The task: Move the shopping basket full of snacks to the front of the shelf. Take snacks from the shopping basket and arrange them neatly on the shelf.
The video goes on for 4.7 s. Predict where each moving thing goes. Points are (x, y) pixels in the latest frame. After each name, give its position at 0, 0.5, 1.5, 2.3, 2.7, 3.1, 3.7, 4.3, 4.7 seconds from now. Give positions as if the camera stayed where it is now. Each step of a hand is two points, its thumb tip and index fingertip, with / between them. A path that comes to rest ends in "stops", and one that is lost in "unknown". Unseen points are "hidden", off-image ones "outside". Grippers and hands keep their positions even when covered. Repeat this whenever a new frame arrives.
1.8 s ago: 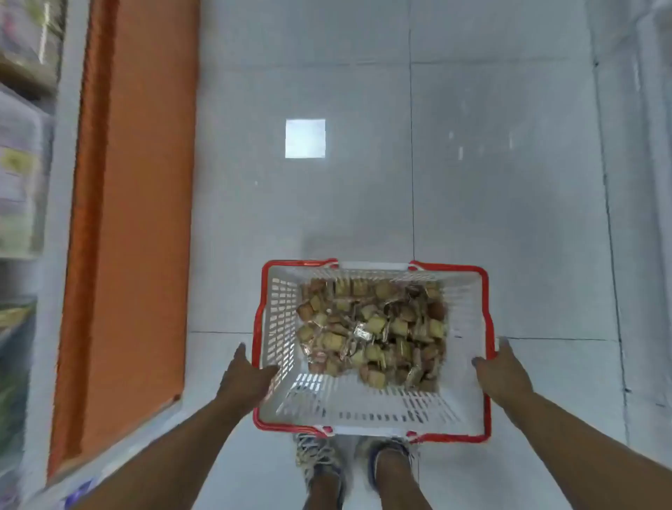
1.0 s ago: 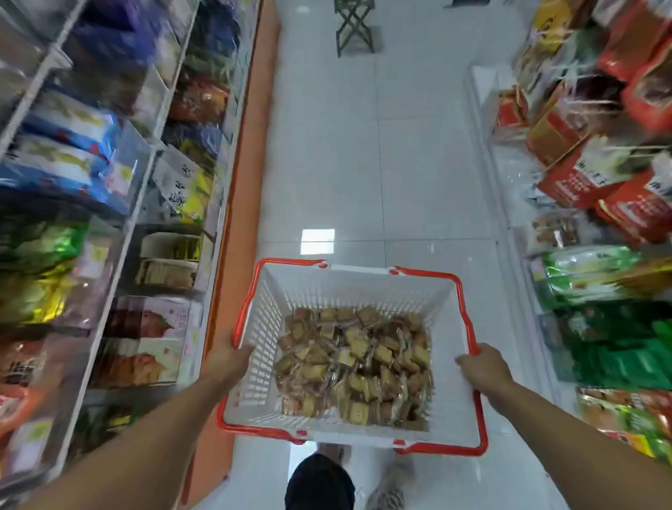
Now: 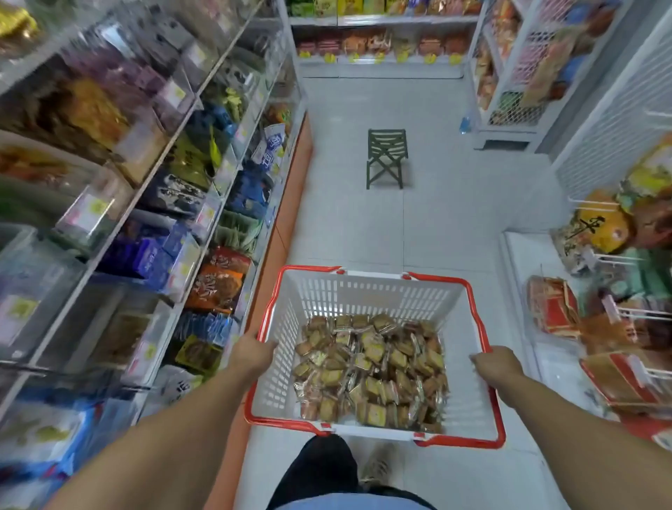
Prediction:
white shopping basket with red handles: (374, 358) (367, 213) (375, 70) (338, 65) (337, 113) (333, 138) (335, 133) (326, 131) (326, 131)
left hand: (274, 341)/(260, 332) (295, 215)/(282, 220) (330, 86)/(324, 95) (321, 88)/(319, 95) (332, 134)/(330, 139) (327, 163)/(326, 166) (319, 147)/(312, 151) (320, 163)/(311, 168) (316, 157)/(311, 167)
right hand: (473, 359)/(475, 364) (438, 207)/(444, 212) (415, 56)/(418, 59) (350, 50)/(353, 52) (342, 97)/(345, 99) (337, 124)/(339, 126) (320, 121)/(318, 123) (328, 156)/(314, 160) (326, 161)/(313, 161)

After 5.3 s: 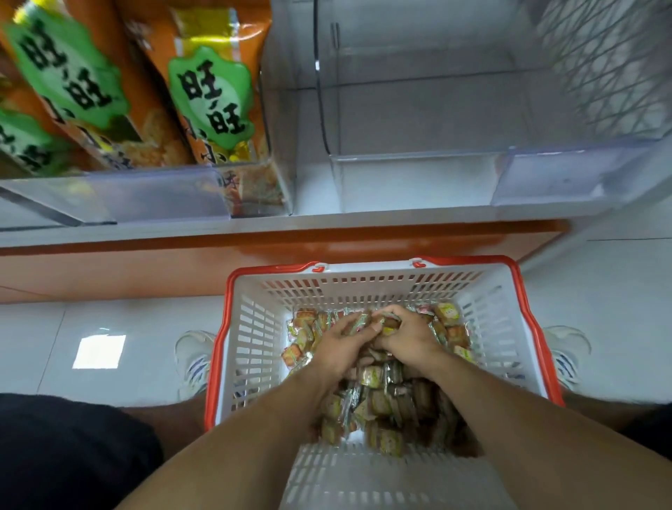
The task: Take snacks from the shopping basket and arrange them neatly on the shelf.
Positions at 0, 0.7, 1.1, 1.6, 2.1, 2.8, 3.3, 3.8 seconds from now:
small stack of wrapped biscuits: (380, 325) (372, 237) (359, 169) (367, 121) (352, 170) (373, 200) (418, 135) (359, 129)
pair of wrapped biscuits, orange and yellow: (362, 324) (339, 194) (329, 99) (328, 81) (350, 81) (384, 118) (373, 113) (308, 56)
left hand: (382, 328)/(367, 318) (332, 175)/(370, 189) (314, 68)/(372, 98) (308, 55)/(362, 75) (314, 55)/(391, 94) (370, 73)/(423, 141) (356, 73)/(400, 138) (286, 42)/(330, 76)
right hand: (368, 345)/(371, 321) (375, 254)/(383, 199) (351, 242)/(327, 147) (377, 166)/(402, 60) (369, 198)/(368, 131) (471, 1)/(422, 13) (412, 153)/outside (366, 72)/(384, 96)

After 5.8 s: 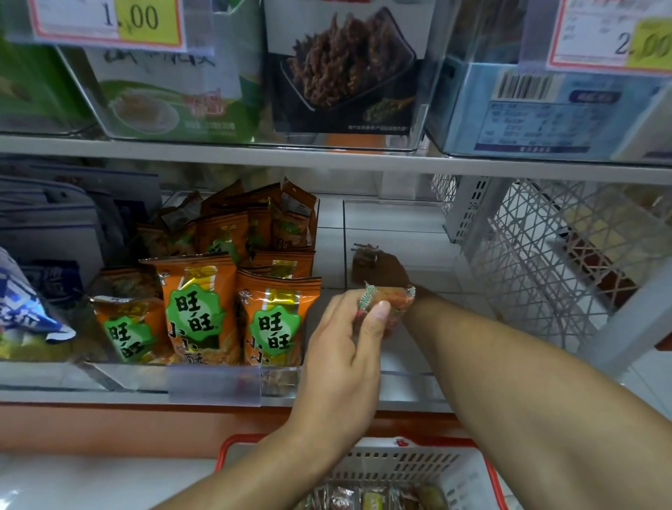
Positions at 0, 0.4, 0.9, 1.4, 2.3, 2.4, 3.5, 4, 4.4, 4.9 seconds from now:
pair of wrapped biscuits, orange and yellow: (385, 302) (384, 305) (383, 310) (388, 340) (401, 355) (402, 362) (383, 289) (359, 275) (358, 277) (358, 282)
left hand: (378, 299)/(398, 295) (377, 301)/(397, 295) (379, 313)/(401, 303) (376, 355)/(358, 308) (374, 350)/(360, 317) (377, 349)/(364, 323) (407, 360)/(355, 273) (399, 367)/(364, 277) (401, 370)/(370, 281) (386, 405)/(377, 375)
right hand: (360, 264)/(364, 261) (359, 264)/(372, 265) (385, 237)/(378, 269) (422, 341)/(413, 304) (419, 376)/(402, 345) (413, 378)/(402, 346) (381, 301)/(378, 292) (360, 279)/(371, 264) (361, 280)/(376, 259) (418, 241)/(422, 220)

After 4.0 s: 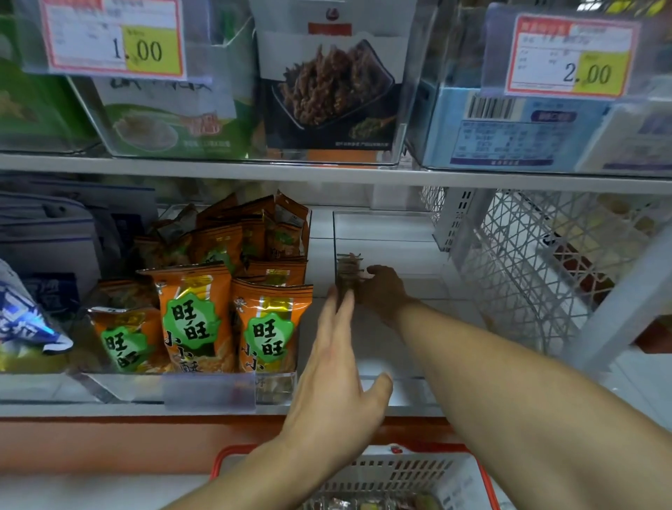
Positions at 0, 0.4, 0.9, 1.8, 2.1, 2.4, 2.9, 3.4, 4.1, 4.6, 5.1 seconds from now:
bunch of wrapped biscuits: hidden hidden hidden hidden hidden outside outside (381, 460) (395, 363) (397, 364) (402, 376)
pair of yellow wrapped biscuits: hidden hidden hidden hidden hidden hidden hidden (331, 492) (356, 416) (356, 420) (346, 439)
left hand: (390, 371)/(354, 284) (392, 374)/(360, 287) (376, 406)/(367, 377) outside outside outside outside (354, 488)/(372, 464) (388, 361)/(395, 369) (386, 395)/(388, 392) (382, 380)/(388, 379)
right hand: (352, 287)/(363, 273) (353, 289)/(367, 268) (403, 249)/(406, 229) outside outside outside outside (372, 468)/(374, 448) (408, 376)/(399, 326) (405, 361)/(392, 332) (404, 378)/(382, 367)

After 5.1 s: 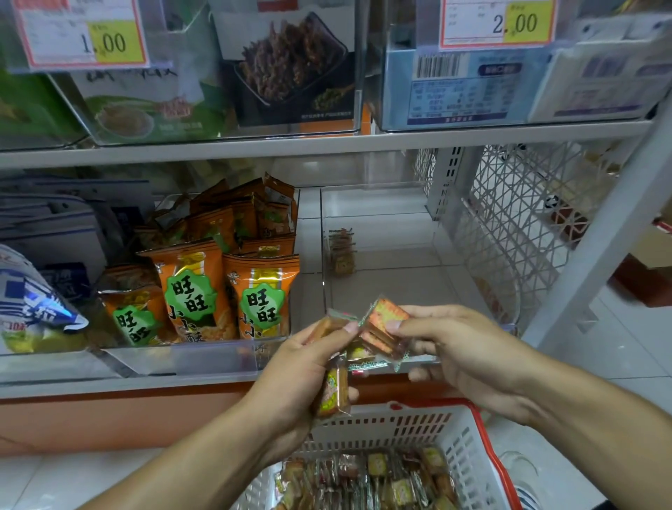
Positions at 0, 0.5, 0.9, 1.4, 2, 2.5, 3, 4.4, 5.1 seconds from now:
bunch of wrapped biscuits: (382, 328) (377, 321) (375, 326) (385, 318) (367, 324) (369, 329) (377, 316) (344, 279) (344, 279)
pair of yellow wrapped biscuits: (334, 385) (329, 387) (330, 390) (328, 386) (331, 393) (335, 393) (333, 385) (342, 340) (371, 366)
left hand: (363, 332)/(371, 333) (368, 297)/(388, 325) (369, 321)/(378, 329) (362, 313)/(372, 329) (332, 298)/(371, 335) (333, 306)/(365, 327) (340, 285)/(380, 321) (343, 309)/(331, 295) (352, 374)/(367, 348)
right hand: (385, 330)/(364, 322) (393, 337)/(370, 320) (376, 332)/(369, 303) (390, 314)/(383, 316) (384, 339)/(376, 308) (375, 349)/(369, 295) (378, 354)/(375, 299) (334, 280)/(341, 298) (383, 357)/(374, 333)

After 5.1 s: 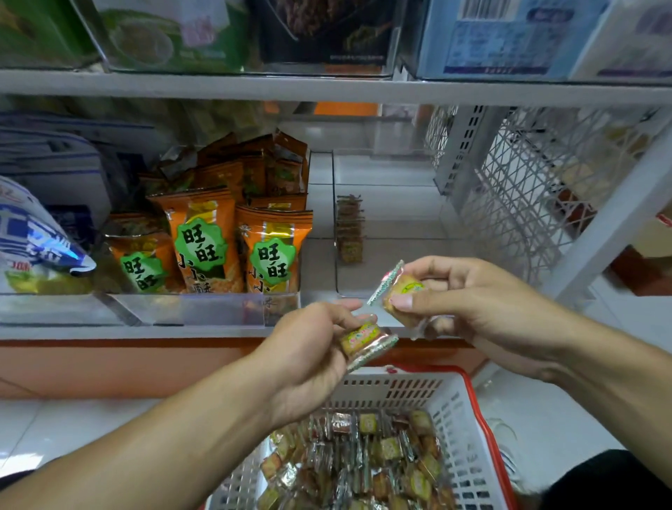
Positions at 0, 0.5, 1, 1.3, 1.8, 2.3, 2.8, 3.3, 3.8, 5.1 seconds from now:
pair of yellow wrapped biscuits: (383, 321) (377, 312) (394, 239) (360, 250) (352, 263) stops
handful of wrapped biscuits: hidden hidden hidden hidden hidden hidden hidden hidden (355, 439) (407, 313)
left hand: (361, 331)/(375, 308) (350, 288)/(361, 267) (372, 284)/(352, 225) (372, 290)/(342, 229) (370, 292)/(343, 231) (344, 358)/(343, 330) (305, 505)/(322, 459) (326, 508)/(338, 485) (334, 437)/(334, 430) (401, 291)/(414, 289)
right hand: (399, 311)/(388, 289) (375, 317)/(357, 295) (377, 261)/(385, 237) (354, 267)/(353, 256) (361, 260)/(370, 230) (384, 284)/(365, 290) outside/(352, 497) outside (396, 460)/(362, 442) (409, 290)/(391, 242)

